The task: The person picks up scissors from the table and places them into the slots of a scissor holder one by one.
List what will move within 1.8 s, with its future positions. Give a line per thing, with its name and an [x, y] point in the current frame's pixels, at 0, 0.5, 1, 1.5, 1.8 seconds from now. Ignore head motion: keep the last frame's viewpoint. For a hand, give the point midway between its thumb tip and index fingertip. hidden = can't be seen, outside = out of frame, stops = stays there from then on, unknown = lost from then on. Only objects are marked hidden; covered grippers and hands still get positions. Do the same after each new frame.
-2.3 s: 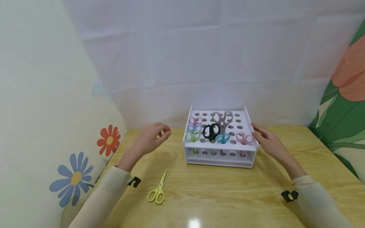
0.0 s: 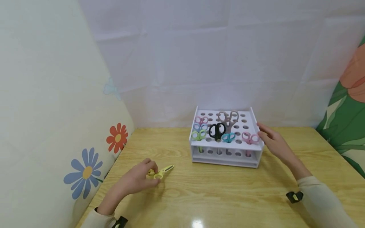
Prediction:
yellow scissors: [160, 174] [158, 161] [165, 140] [175, 116] [189, 108]
left hand: [153, 177] [155, 162] [165, 143] [174, 117] [185, 107]

